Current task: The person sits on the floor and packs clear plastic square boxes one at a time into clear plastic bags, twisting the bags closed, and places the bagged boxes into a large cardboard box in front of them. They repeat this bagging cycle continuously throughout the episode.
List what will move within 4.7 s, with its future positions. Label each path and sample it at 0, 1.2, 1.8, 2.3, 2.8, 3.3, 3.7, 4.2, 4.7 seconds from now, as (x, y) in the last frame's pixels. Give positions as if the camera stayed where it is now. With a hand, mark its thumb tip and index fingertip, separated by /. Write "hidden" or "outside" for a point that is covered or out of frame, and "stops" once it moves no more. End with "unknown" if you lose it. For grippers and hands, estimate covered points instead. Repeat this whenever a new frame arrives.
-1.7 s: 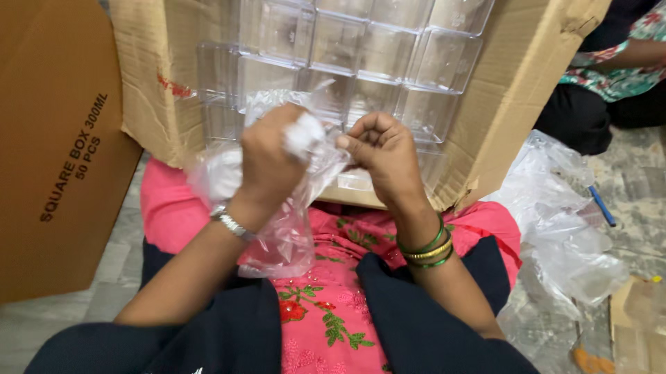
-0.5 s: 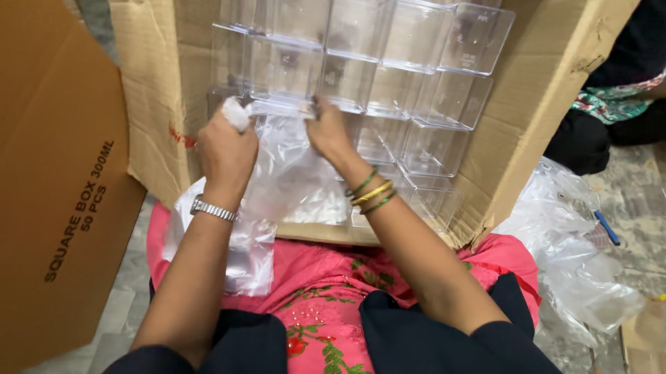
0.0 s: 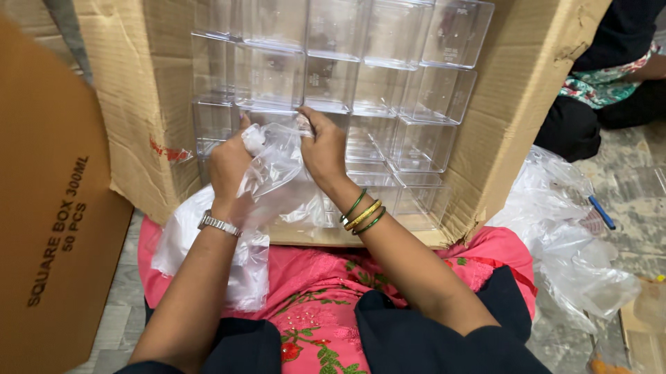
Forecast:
bunch of clear plastic bags: (213, 244) (229, 239) (236, 239) (232, 241) (251, 240) (263, 257) (284, 252) (320, 246) (291, 257)
clear plastic bag: (276, 171) (281, 168) (278, 173) (293, 168) (291, 160) (360, 236) (469, 277) (569, 267) (570, 277)
clear plastic square box: (268, 137) (267, 132) (269, 132) (275, 137) (284, 143) (363, 225) (474, 273) (569, 272) (570, 282)
left hand: (260, 138)/(250, 115) (275, 151)/(263, 149) (245, 128)/(236, 132) (253, 141)/(246, 140) (253, 119)/(258, 122) (309, 158)/(317, 166) (350, 169)/(339, 172) (349, 172)/(357, 160) (349, 179)/(339, 160)
right hand: (304, 127)/(297, 106) (313, 132)/(301, 106) (316, 132)/(310, 105) (324, 129)/(313, 101) (325, 130)/(318, 115) (368, 194)/(348, 171) (489, 263)/(478, 234) (574, 297)/(593, 312) (350, 246)/(359, 199)

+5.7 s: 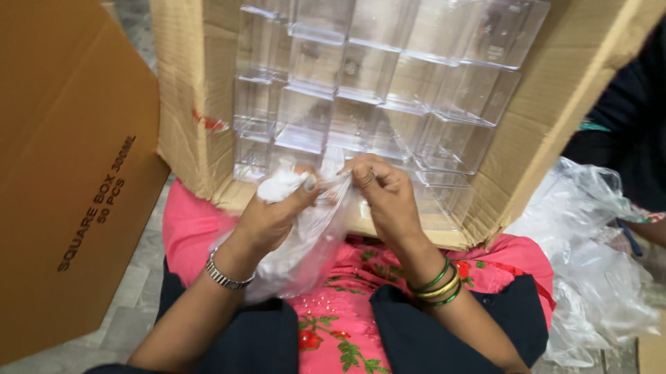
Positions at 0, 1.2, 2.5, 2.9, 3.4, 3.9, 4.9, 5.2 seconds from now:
bunch of clear plastic bags: (286, 244) (271, 213) (273, 231) (235, 249) (247, 248) (248, 223) (348, 247) (338, 252)
clear plastic bag: (325, 208) (318, 104) (601, 299) (594, 282) (628, 288) (632, 282) stops
clear plastic square box: hidden (331, 134) (601, 304) (595, 287) (628, 291) (631, 284) stops
left hand: (308, 183)/(315, 181) (286, 115)/(286, 118) (334, 178)/(317, 164) (257, 200)/(238, 184) (294, 214)/(288, 186) (282, 164)/(264, 150) (394, 190)/(387, 189) (402, 213)/(398, 204)
right hand: (357, 171)/(344, 177) (371, 124)/(370, 96) (646, 333)/(641, 320) (606, 301)/(613, 331) (633, 231)/(656, 234) (418, 214)/(434, 176) (436, 215)/(436, 207) (462, 210)/(445, 215)

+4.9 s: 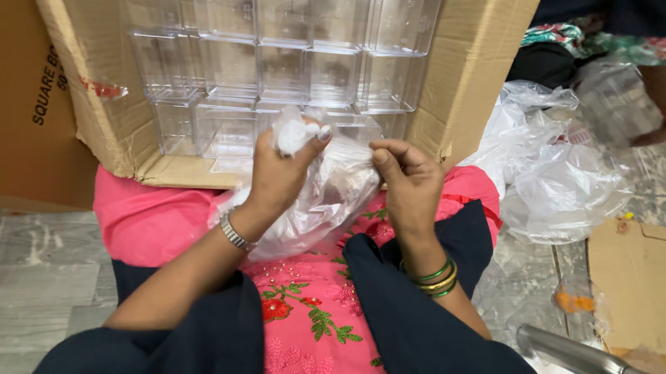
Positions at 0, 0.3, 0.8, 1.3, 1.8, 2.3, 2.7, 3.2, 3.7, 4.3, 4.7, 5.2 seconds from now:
bunch of clear plastic bags: (291, 203) (285, 210) (292, 201) (278, 204) (281, 206) (268, 203) (286, 191) (267, 183) (269, 184) (256, 206) (240, 220) (232, 171)
clear plastic bag: (341, 182) (349, 186) (347, 175) (337, 178) (357, 176) (381, 226) (510, 162) (566, 187) (557, 187) stops
clear plastic square box: hidden hidden (327, 136) (329, 146) (363, 166) (382, 217) (511, 167) (563, 192) (557, 190) stops
clear plastic bag: hidden hidden hidden hidden hidden hidden hidden hidden (303, 168) (304, 185) (323, 198) (369, 118)
left hand: (328, 136)/(323, 137) (343, 160)/(339, 152) (329, 130)/(325, 140) (313, 136)/(305, 140) (341, 140)/(340, 129) (356, 165)/(348, 164) (324, 134)/(317, 138) (273, 119)/(274, 108) (301, 122)/(291, 108) (278, 146)/(281, 145) (285, 179)/(287, 175) (333, 92)/(326, 93)
right hand: (375, 155)/(375, 149) (402, 147)/(387, 155) (403, 133)/(388, 151) (374, 135)/(371, 118) (403, 153)/(407, 123) (383, 195)/(358, 172) (545, 175)/(536, 153) (529, 193)/(548, 201) (331, 124)/(338, 113) (349, 159)/(346, 171) (394, 154)/(385, 162) (402, 75)/(427, 41)

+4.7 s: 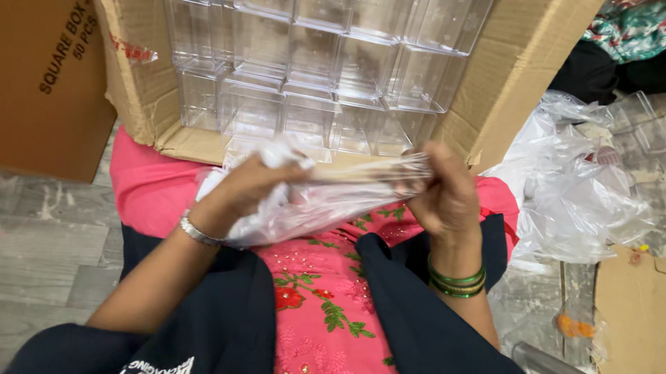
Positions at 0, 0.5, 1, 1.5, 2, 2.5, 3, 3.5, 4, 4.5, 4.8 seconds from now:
bunch of clear plastic bags: (255, 203) (251, 152) (275, 155) (276, 160) (239, 186) (262, 182) (229, 175) (252, 180) (268, 171) (259, 155) (272, 178)
clear plastic bag: (343, 192) (399, 113) (390, 87) (375, 128) (371, 242) (569, 219) (580, 215) (571, 240) stops
clear plastic square box: (425, 81) (428, 82) (414, 83) (393, 112) (382, 233) (569, 223) (580, 220) (571, 242) stops
clear plastic bag: hidden hidden hidden hidden hidden hidden hidden hidden (338, 156) (355, 149) (351, 162)
left hand: (305, 167)/(307, 163) (365, 82)/(357, 83) (365, 93)/(370, 83) (362, 74)/(361, 87) (362, 160)/(353, 164) (337, 150)/(352, 121) (330, 170)/(336, 154) (335, 108)/(350, 93) (336, 96)/(369, 78) (347, 140)/(336, 123) (344, 141)/(335, 125)
right hand: (424, 156)/(413, 163) (437, 74)/(470, 40) (407, 72)/(457, 50) (437, 81)/(431, 72) (374, 219)/(348, 202) (586, 236)/(599, 250) (565, 214)/(611, 229) outside (356, 150)/(375, 127) (386, 139)/(392, 108) (404, 143)/(395, 135)

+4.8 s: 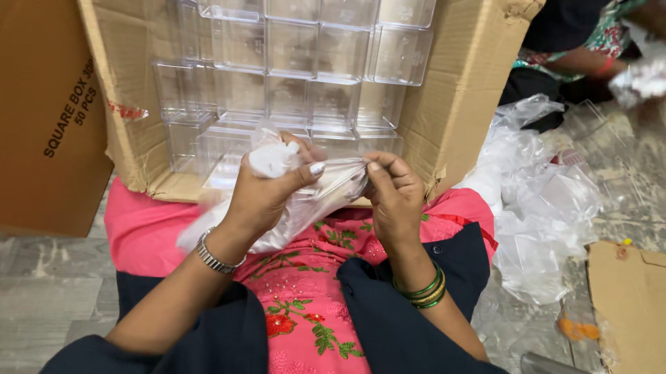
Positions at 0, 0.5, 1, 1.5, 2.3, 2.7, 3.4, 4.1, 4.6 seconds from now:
bunch of clear plastic bags: (255, 208) (260, 220) (256, 216) (211, 206) (217, 205) (230, 212) (230, 214) (221, 216) (233, 218)
clear plastic bag: (328, 187) (336, 198) (329, 225) (339, 117) (330, 137) (340, 149) (342, 160) (351, 233) (524, 190)
clear plastic square box: hidden hidden (334, 156) (327, 158) (335, 168) (343, 174) (346, 180) (356, 227) (524, 200)
left hand: (317, 168)/(309, 155) (321, 166)/(329, 175) (303, 174)/(294, 165) (296, 167)/(290, 154) (310, 182)/(313, 161) (313, 151)/(313, 147) (321, 155)/(318, 165) (339, 170)/(333, 175) (332, 198)/(332, 175)
right hand: (374, 165)/(365, 159) (389, 163)/(374, 171) (388, 204)/(391, 202) (356, 163)/(354, 143) (365, 166)/(358, 145) (376, 178)/(372, 154) (377, 176)/(374, 160) (357, 198)/(337, 183) (554, 211)/(545, 200)

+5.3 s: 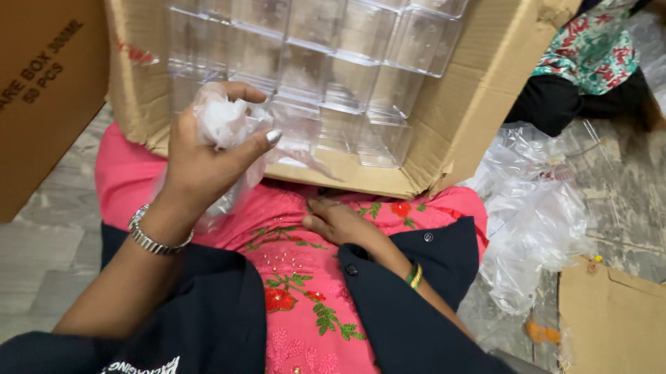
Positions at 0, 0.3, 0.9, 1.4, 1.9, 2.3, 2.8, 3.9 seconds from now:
bunch of clear plastic bags: (219, 156) (202, 163) (211, 147) (228, 178) (195, 202) (200, 217) (246, 189) (255, 185)
clear plastic bag: hidden hidden hidden (281, 146) (262, 186) (261, 202) (355, 188) (373, 202)
clear plastic square box: (383, 143) (383, 143) (383, 143) (383, 143) (383, 143) (383, 143) (383, 148) (381, 198)
left hand: (268, 132)/(257, 104) (223, 119)/(216, 114) (244, 122)/(231, 91) (261, 138)/(253, 118) (224, 149)/(221, 150) (235, 162)/(238, 171) (344, 157)/(335, 163) (371, 164)/(370, 165)
right hand: (311, 218)/(313, 201) (287, 184)/(292, 170) (283, 205)/(280, 197) (313, 143)/(310, 129) (306, 165)/(304, 183) (301, 172)/(298, 178) (402, 151)/(414, 127) (378, 173)/(363, 163)

